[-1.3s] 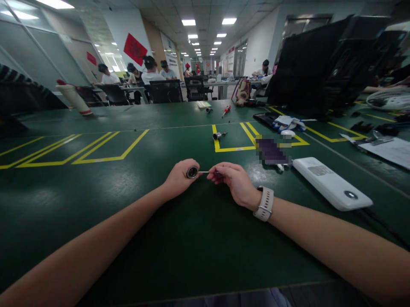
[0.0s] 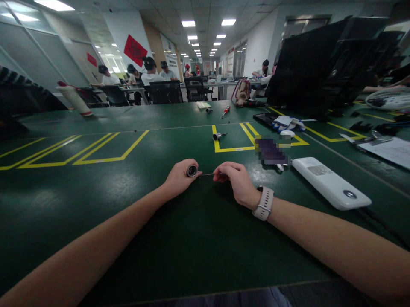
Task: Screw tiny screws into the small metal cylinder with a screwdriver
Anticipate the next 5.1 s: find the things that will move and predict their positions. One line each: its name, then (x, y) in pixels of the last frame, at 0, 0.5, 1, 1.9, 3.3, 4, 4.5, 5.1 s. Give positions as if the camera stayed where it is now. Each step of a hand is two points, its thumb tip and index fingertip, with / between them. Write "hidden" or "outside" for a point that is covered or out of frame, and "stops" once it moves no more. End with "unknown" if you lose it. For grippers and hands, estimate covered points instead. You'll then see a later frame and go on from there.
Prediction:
purple-handled screwdriver: (220, 173) (225, 172) (227, 173) (227, 170) (215, 179) (213, 180) (215, 171) (215, 172)
tiny screw: (202, 175) (207, 177) (207, 178) hidden hidden hidden hidden (213, 179)
left hand: (201, 173)/(196, 173) (201, 174)/(196, 174) (201, 174)/(196, 173) (205, 181)/(202, 180) (199, 173)/(197, 175) (197, 174)/(197, 175) stops
right hand: (219, 168)/(215, 176) (223, 168)/(221, 176) (226, 168)/(225, 177) (228, 162)/(227, 173) (207, 177)/(204, 184) (206, 179)/(203, 186) (216, 164)/(211, 171) (215, 166)/(209, 171)

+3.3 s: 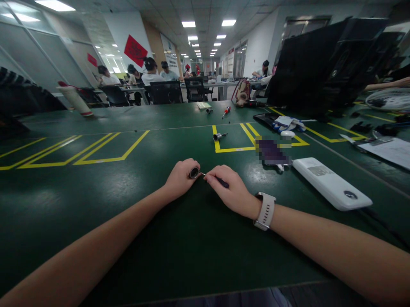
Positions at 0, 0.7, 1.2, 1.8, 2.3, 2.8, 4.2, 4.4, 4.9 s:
purple-handled screwdriver: (216, 179) (214, 181) (216, 172) (216, 173) (217, 174) (218, 171) (228, 167) (230, 166) (215, 181)
right hand: (208, 177)/(205, 184) (207, 180)/(204, 186) (217, 165)/(212, 171) (216, 166)/(210, 171) (213, 168)/(209, 175) (218, 165)/(214, 171) (225, 163)/(225, 171) (229, 160)/(229, 169) (209, 180)/(205, 187)

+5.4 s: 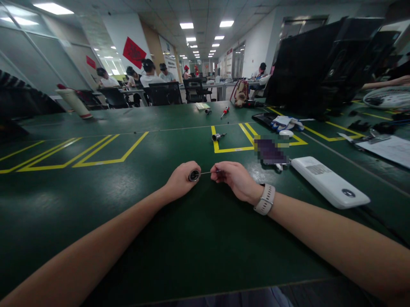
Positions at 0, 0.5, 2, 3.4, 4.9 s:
small metal cylinder: (193, 176) (195, 178) (196, 177) (181, 163) (188, 166)
purple-handled screwdriver: (217, 172) (217, 174) (223, 171) (206, 189) (216, 179)
left hand: (197, 176)/(197, 178) (196, 177)/(199, 179) (197, 177)/(199, 178) (194, 164)/(184, 162) (189, 170)/(193, 159)
right hand: (215, 164)/(213, 173) (211, 171)/(210, 182) (223, 163)/(223, 170) (211, 195)/(198, 193) (204, 181)/(213, 193)

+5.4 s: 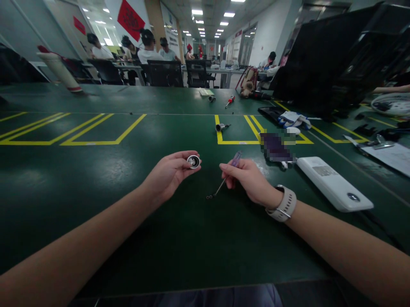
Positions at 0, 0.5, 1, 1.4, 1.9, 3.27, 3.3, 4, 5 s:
small metal cylinder: (193, 161) (195, 166) (198, 171) (198, 174) (197, 175) (196, 170) (196, 171) (201, 175) (194, 167)
purple-handled screwdriver: (229, 171) (232, 162) (224, 190) (221, 198) (220, 202) (225, 187) (225, 189) (227, 193) (229, 172)
tiny screw: (211, 196) (211, 196) (211, 196) (211, 196) (211, 196) (211, 196) (211, 196) (202, 174) hidden
left hand: (193, 165)/(197, 152) (198, 172)/(199, 159) (202, 174)/(203, 163) (203, 173)/(204, 166) (204, 175)/(205, 166) (200, 173)/(199, 164) (201, 173)/(199, 164) (206, 176)/(206, 168) (201, 171)/(193, 159)
right hand: (219, 164)/(222, 177) (228, 159)/(223, 165) (211, 193)/(208, 192) (207, 199)/(205, 197) (207, 202)/(207, 203) (214, 187)/(217, 195) (213, 190)/(216, 196) (214, 195)/(213, 193) (222, 165)/(224, 177)

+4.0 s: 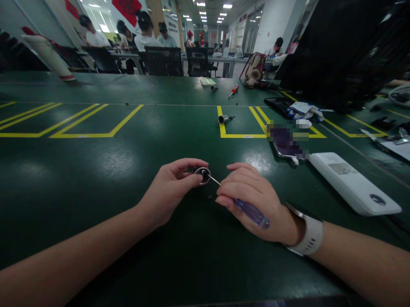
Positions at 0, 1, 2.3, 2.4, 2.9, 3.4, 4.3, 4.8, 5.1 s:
small metal cylinder: (202, 176) (194, 165) (207, 175) (208, 176) (203, 178) stops
purple-handled screwdriver: (237, 201) (238, 172) (241, 200) (241, 201) (239, 204) (240, 206) (233, 210) (234, 209) (233, 205)
left hand: (208, 177)/(209, 166) (202, 170)/(193, 155) (211, 177)/(206, 167) (212, 177)/(206, 167) (206, 174)/(206, 172) (204, 175)/(205, 171) (208, 174)/(205, 168) stops
right hand: (219, 203)/(218, 200) (229, 163)/(230, 178) (223, 203)/(221, 201) (223, 204)/(220, 201) (220, 208)/(219, 205) (221, 209)/(220, 205) (217, 207)/(217, 207) (218, 209)/(217, 206) (217, 205)/(216, 203)

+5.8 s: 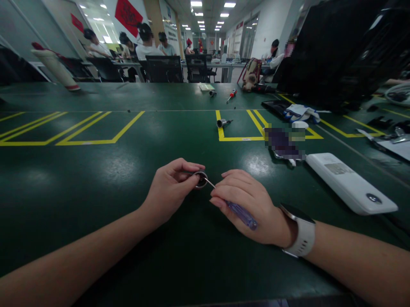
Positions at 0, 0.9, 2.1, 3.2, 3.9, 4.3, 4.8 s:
small metal cylinder: (199, 179) (195, 171) (192, 181) (194, 179) stops
purple-handled screwdriver: (229, 204) (239, 181) (229, 181) (233, 183) stops
left hand: (204, 176)/(200, 172) (201, 180)/(198, 168) (203, 180)/(199, 183) stops
right hand: (215, 204)/(212, 203) (226, 182)/(221, 187) (227, 175)/(220, 180) (226, 179)/(219, 185) stops

